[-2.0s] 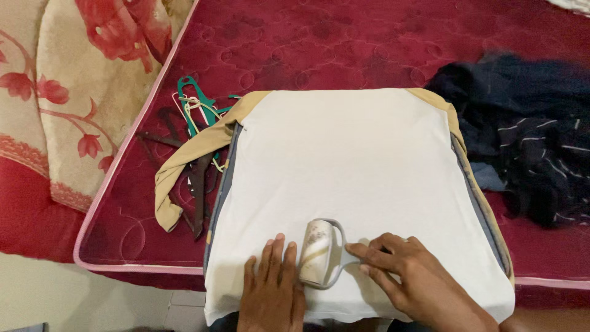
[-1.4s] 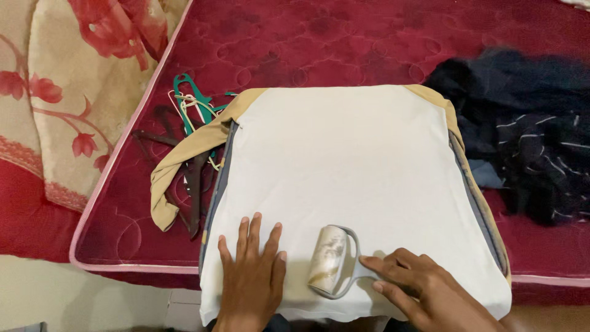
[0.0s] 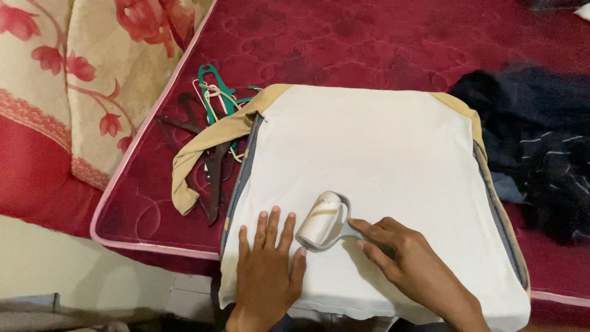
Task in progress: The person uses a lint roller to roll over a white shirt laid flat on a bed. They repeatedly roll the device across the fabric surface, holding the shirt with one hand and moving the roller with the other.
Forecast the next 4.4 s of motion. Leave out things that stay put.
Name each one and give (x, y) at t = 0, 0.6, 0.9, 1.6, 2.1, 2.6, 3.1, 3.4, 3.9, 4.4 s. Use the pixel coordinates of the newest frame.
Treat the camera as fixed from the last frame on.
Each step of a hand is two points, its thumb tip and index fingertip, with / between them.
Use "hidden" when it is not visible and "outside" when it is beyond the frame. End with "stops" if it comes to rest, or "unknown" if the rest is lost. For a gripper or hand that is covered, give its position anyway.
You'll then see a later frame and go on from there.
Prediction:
lint roller with gray handle: (337, 226) (345, 236) (352, 238) (335, 225) (372, 262) (381, 268) (338, 225) (310, 206) (287, 187) (297, 194)
left hand: (301, 249)/(290, 215) (294, 236)/(293, 213) (294, 234)/(292, 209) (290, 237)/(290, 203) (289, 240)/(286, 204) (292, 242)/(279, 207) (293, 245)/(272, 210) (292, 249)/(270, 210) (294, 249)/(257, 216) (286, 239)/(260, 212)
right hand: (357, 244)/(350, 220) (370, 264)/(362, 232) (382, 268)/(370, 239) (358, 250)/(350, 218) (407, 295)/(397, 268) (413, 297)/(402, 264) (360, 251)/(351, 217) (333, 230)/(323, 199) (309, 207)/(301, 183) (323, 214)/(311, 186)

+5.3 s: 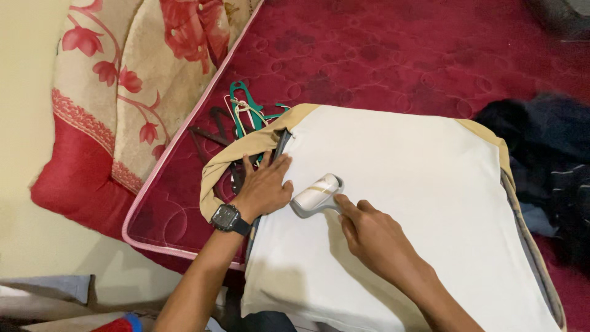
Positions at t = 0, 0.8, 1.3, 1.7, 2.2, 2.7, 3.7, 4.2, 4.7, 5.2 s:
lint roller with gray handle: (324, 200) (297, 170) (287, 164) (301, 176) (320, 193) (306, 177) (297, 183) (299, 213) (291, 210) (299, 231)
left hand: (289, 184)/(287, 158) (271, 201)/(261, 174) (291, 228)/(278, 201) (290, 228)/(278, 201) (290, 228)/(277, 200) (291, 235)/(275, 207) (281, 254)/(265, 221) (279, 259)/(261, 226) (260, 268)/(254, 235) (255, 270)/(253, 234)
right hand: (344, 220)/(336, 194) (316, 183)/(309, 166) (306, 181)/(299, 162) (318, 196)/(311, 173) (341, 215)/(334, 192) (321, 199)/(318, 176) (305, 212)/(306, 190) (309, 246)/(309, 217) (306, 243)/(303, 216) (314, 269)/(310, 234)

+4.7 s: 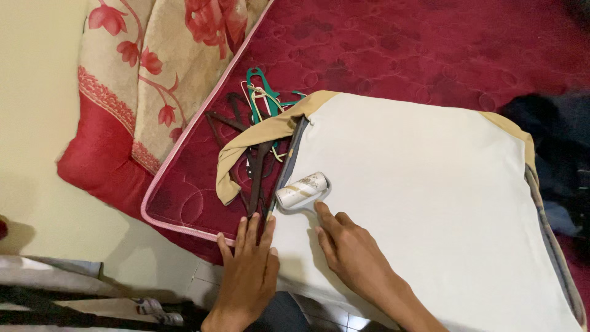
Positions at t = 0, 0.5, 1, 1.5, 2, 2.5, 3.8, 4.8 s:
lint roller with gray handle: (307, 196) (314, 218) (325, 240) (304, 213) (325, 238) (338, 253) (336, 255) (302, 235)
left hand: (273, 252)/(269, 220) (268, 254)/(268, 219) (265, 254)/(266, 218) (266, 251)/(266, 219) (265, 249)/(265, 221) (263, 251)/(264, 220) (257, 254)/(270, 224) (256, 256)/(261, 223)
right hand: (321, 230)/(319, 202) (329, 256)/(325, 221) (349, 275)/(341, 241) (324, 243)/(316, 214) (350, 274)/(341, 243) (367, 285)/(356, 253) (367, 285)/(353, 252) (334, 258)/(316, 232)

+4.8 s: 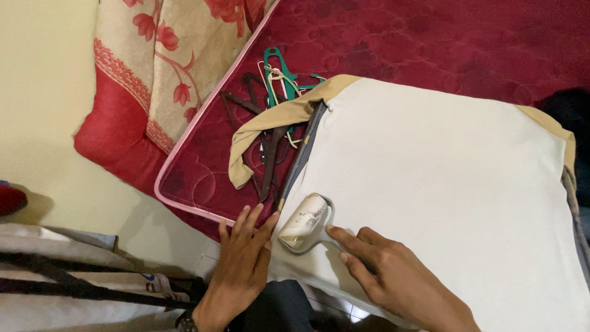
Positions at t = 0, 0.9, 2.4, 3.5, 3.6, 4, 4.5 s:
lint roller with gray handle: (315, 229) (340, 248) (339, 261) (394, 286) (400, 289) (438, 307) (405, 253)
left hand: (266, 245)/(273, 213) (276, 253)/(282, 222) (284, 248)/(274, 223) (336, 248)/(330, 214) (334, 250)/(330, 211) (332, 258)/(315, 206) (339, 246)/(333, 211)
right hand: (348, 255)/(329, 226) (385, 283)/(360, 251) (380, 292)/(354, 257) (448, 319)/(417, 286) (451, 323)/(425, 293) outside/(458, 301) (429, 270)/(415, 243)

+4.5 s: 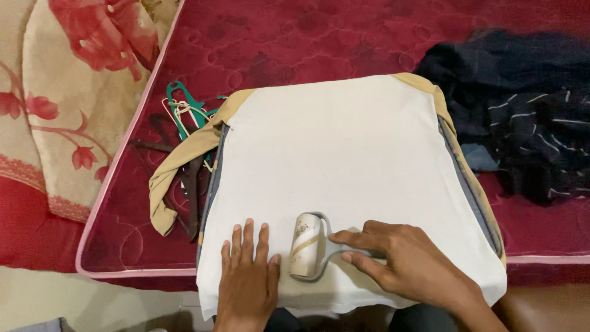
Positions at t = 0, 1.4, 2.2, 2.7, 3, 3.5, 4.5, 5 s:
lint roller with gray handle: (321, 247) (431, 260) (467, 265) (497, 267) (514, 267) (451, 233) (473, 228) (444, 194)
left hand: (275, 257)/(261, 226) (357, 265)/(356, 229) (373, 258)/(364, 220) (415, 259)/(408, 221) (416, 259)/(410, 221) (414, 260)/(395, 212) (415, 259)/(399, 215) (414, 260)/(399, 216)
right hand: (341, 256)/(329, 235) (477, 272)/(455, 254) (520, 282)/(498, 259) (554, 289)/(529, 266) (577, 290)/(544, 257) (517, 254)/(480, 222) (528, 262)/(509, 227) (486, 219)/(465, 189)

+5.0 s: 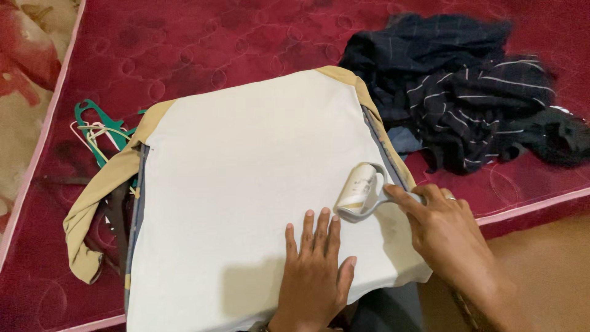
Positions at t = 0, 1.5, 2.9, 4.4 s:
lint roller with gray handle: (371, 192) (361, 176) (331, 165) (323, 69)
left hand: (352, 262)/(332, 220) (349, 263)/(330, 221) (243, 209)/(220, 185) (138, 112)/(143, 113)
right hand: (409, 211)/(389, 185) (391, 198)/(378, 174) (353, 183)/(355, 157) (328, 81)/(350, 80)

